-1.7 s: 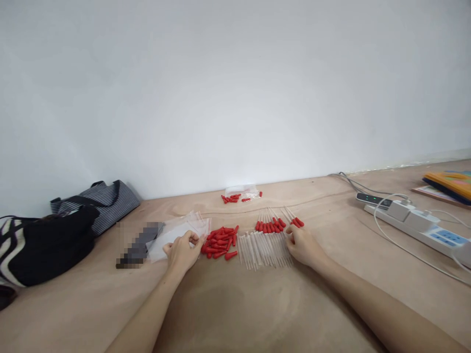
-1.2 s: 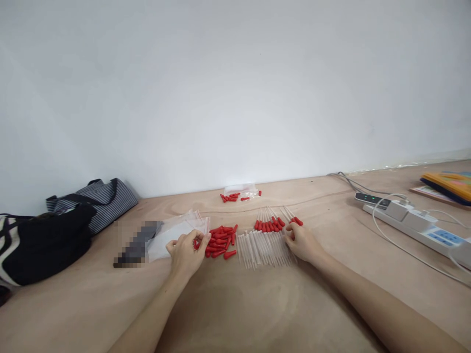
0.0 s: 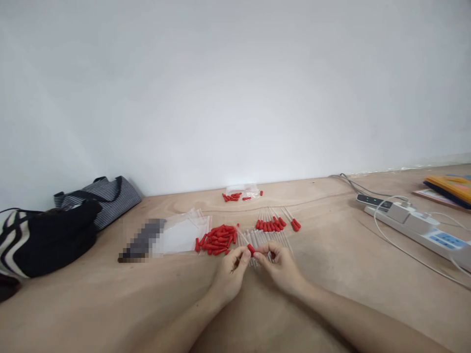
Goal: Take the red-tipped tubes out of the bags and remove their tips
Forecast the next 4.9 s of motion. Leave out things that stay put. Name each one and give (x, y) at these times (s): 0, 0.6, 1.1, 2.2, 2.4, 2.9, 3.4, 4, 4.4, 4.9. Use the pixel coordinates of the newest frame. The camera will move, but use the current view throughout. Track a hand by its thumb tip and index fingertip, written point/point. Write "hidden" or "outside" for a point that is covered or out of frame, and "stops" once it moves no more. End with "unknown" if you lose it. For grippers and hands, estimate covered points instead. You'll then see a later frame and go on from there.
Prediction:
red rubber tip: (252, 250) (250, 260) (249, 259) (199, 235) hidden hidden hidden hidden hidden hidden
clear glass tube: (243, 237) (259, 259) (258, 259) (284, 244) (283, 244) hidden hidden hidden hidden hidden
red rubber tip: (297, 225) (297, 225) (297, 225) (297, 225) (297, 225) (297, 225) (294, 216) (242, 251) (248, 256) (235, 247)
clear glass tube: (288, 214) (288, 214) (288, 214) (288, 214) (288, 214) (288, 214) (289, 207) (258, 236) (258, 255) (270, 247)
left hand: (251, 253)/(256, 254) (248, 261)/(249, 261) (246, 258)/(248, 262) (204, 228)/(202, 228) (221, 235)/(220, 236) (227, 239)/(226, 241) (230, 241)/(231, 243) (248, 252)/(248, 253) (252, 256)/(250, 256) (237, 247)/(237, 252)
right hand: (254, 253)/(255, 258) (261, 255)/(256, 260) (265, 261)/(253, 260) (282, 240)/(275, 245) (280, 241)/(274, 245) (299, 219)/(300, 221) (292, 214)/(294, 227) (260, 250)/(260, 252) (262, 253)/(257, 257) (273, 257)/(254, 252)

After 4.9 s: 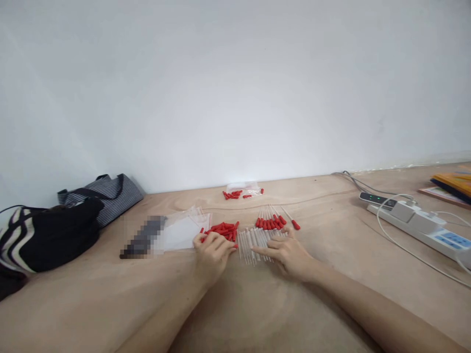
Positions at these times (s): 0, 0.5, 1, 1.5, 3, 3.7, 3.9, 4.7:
red rubber tip: (233, 245) (200, 230) (201, 230) hidden hidden hidden hidden hidden
red rubber tip: (296, 225) (296, 225) (296, 225) (294, 223) (247, 256) (206, 237) (199, 228) hidden
clear glass tube: (287, 214) (287, 214) (287, 214) (285, 215) (257, 255) (274, 236) (278, 240) (272, 246)
left hand: (236, 246)/(236, 251) (201, 231)/(200, 225) (205, 230)/(204, 226) (218, 236)/(219, 233) (248, 255)/(249, 256) (215, 232)/(217, 232) (205, 227)/(203, 225) (199, 225)/(200, 227)
right hand: (272, 255)/(252, 250) (277, 237)/(268, 235) (268, 237)/(264, 239) (293, 221)/(296, 226) (262, 257)/(256, 260) (273, 239)/(261, 228) (280, 237)/(272, 231) (270, 242)/(266, 240)

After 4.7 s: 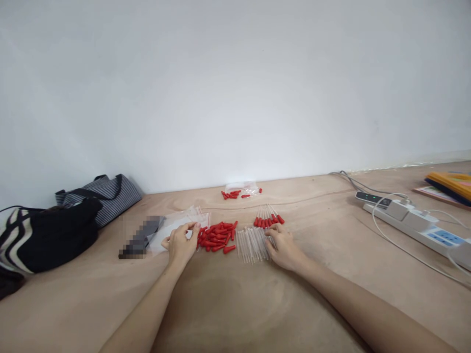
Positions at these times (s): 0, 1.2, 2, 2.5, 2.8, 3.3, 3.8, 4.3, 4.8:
red rubber tip: (281, 220) (282, 213) (237, 249) (245, 255) (249, 258) (249, 261) (240, 253) (204, 228) hidden
clear glass tube: (274, 211) (278, 207) (225, 234) (256, 253) (261, 257) (260, 260) (275, 246) (283, 239) (282, 244)
left hand: (198, 225)/(198, 226) (208, 228)/(209, 228) (239, 245)/(240, 249) (247, 258)/(248, 257) (252, 260)/(249, 261) (252, 261)/(249, 266) (243, 253)/(243, 254) (206, 229)/(204, 224) (214, 231)/(213, 230)
right hand: (268, 241)/(264, 239) (283, 212)/(283, 218) (248, 251)/(243, 250) (258, 259)/(249, 253) (264, 254)/(259, 258) (258, 261)/(266, 265) (268, 242)/(274, 248) (283, 232)/(278, 234) (277, 236)/(275, 239)

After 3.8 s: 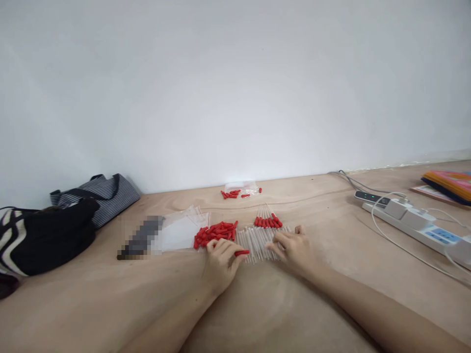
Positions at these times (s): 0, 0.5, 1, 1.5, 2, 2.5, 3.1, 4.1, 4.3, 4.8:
red rubber tip: (242, 253) (204, 228) hidden hidden hidden hidden hidden hidden hidden hidden
clear glass tube: (276, 246) (284, 239) (283, 243) hidden hidden hidden hidden hidden hidden hidden
red rubber tip: (278, 222) (278, 222) (278, 222) (275, 218) (254, 238) (243, 248) (252, 256) (201, 231) (201, 232) hidden
clear glass tube: (272, 211) (272, 211) (272, 211) (270, 209) (245, 225) (257, 239) (262, 255) (283, 242) (281, 243) hidden
left hand: (245, 253)/(244, 254) (206, 229)/(204, 224) (214, 231)/(213, 230) (234, 246)/(236, 249) (245, 246)/(249, 245) (245, 251)/(245, 251) (253, 257)/(250, 260) (208, 226)/(205, 223) (209, 228)/(206, 223) (230, 243)/(231, 242)
right hand: (269, 242)/(275, 248) (284, 232)/(279, 234) (278, 235)/(275, 239) (272, 217)/(278, 221) (260, 235)/(264, 247) (268, 248)/(266, 241) (268, 257)/(259, 257) (284, 235)/(277, 239) (281, 239)/(274, 241) (286, 220)/(285, 223)

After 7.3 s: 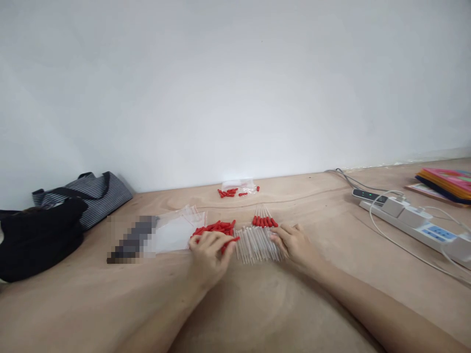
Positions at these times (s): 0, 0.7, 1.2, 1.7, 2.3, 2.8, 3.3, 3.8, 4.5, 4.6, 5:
red rubber tip: (233, 240) (184, 233) (182, 237) stops
red rubber tip: (274, 223) (274, 223) (274, 223) (270, 230) (259, 247) (245, 252) (249, 256) (231, 241) (190, 235) (191, 235) hidden
clear glass tube: hidden (268, 212) (268, 212) (270, 220) (275, 238) (261, 247) (260, 254) (283, 236) (281, 241) (282, 242) hidden
left hand: (231, 242)/(233, 242) (190, 226)/(187, 232) (237, 252)/(236, 254) (236, 252)/(236, 256) (245, 253)/(246, 242) (246, 251)/(248, 253) (250, 255)/(252, 257) (231, 241)/(234, 242) (195, 230)/(188, 237) (193, 228)/(187, 237) (195, 226)/(192, 233)
right hand: (273, 238)/(270, 239) (274, 237)/(273, 246) (276, 219)/(281, 225) unknown

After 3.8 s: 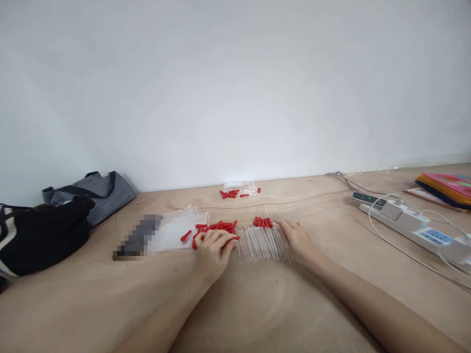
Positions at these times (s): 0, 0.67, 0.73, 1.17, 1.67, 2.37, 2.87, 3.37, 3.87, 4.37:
red rubber tip: (233, 238) (194, 233) (194, 233) hidden hidden hidden hidden hidden hidden hidden
red rubber tip: (269, 223) (269, 223) (269, 223) (269, 223) (269, 221) (250, 254) (255, 259) (249, 255) (194, 228) (195, 231)
clear glass tube: hidden (265, 211) (265, 211) (265, 211) (265, 211) (266, 251) (265, 258) (275, 253) (287, 240) (292, 244)
left hand: (233, 240)/(236, 240) (197, 228)/(191, 235) (196, 227)/(190, 235) (198, 225)/(195, 231) (208, 231)/(206, 236) (253, 255)/(253, 257) (257, 259)/(255, 261) (250, 255)/(250, 257) (198, 227)/(191, 220) (198, 225)/(193, 231)
right hand: (277, 229)/(271, 225) (276, 231)/(275, 224) (276, 231)/(275, 224) (274, 217)/(274, 220) (263, 212)/(265, 213) (267, 253)/(265, 254) (264, 259)/(263, 262) (269, 249)/(277, 256) (286, 231)/(279, 236) (278, 243)/(282, 222)

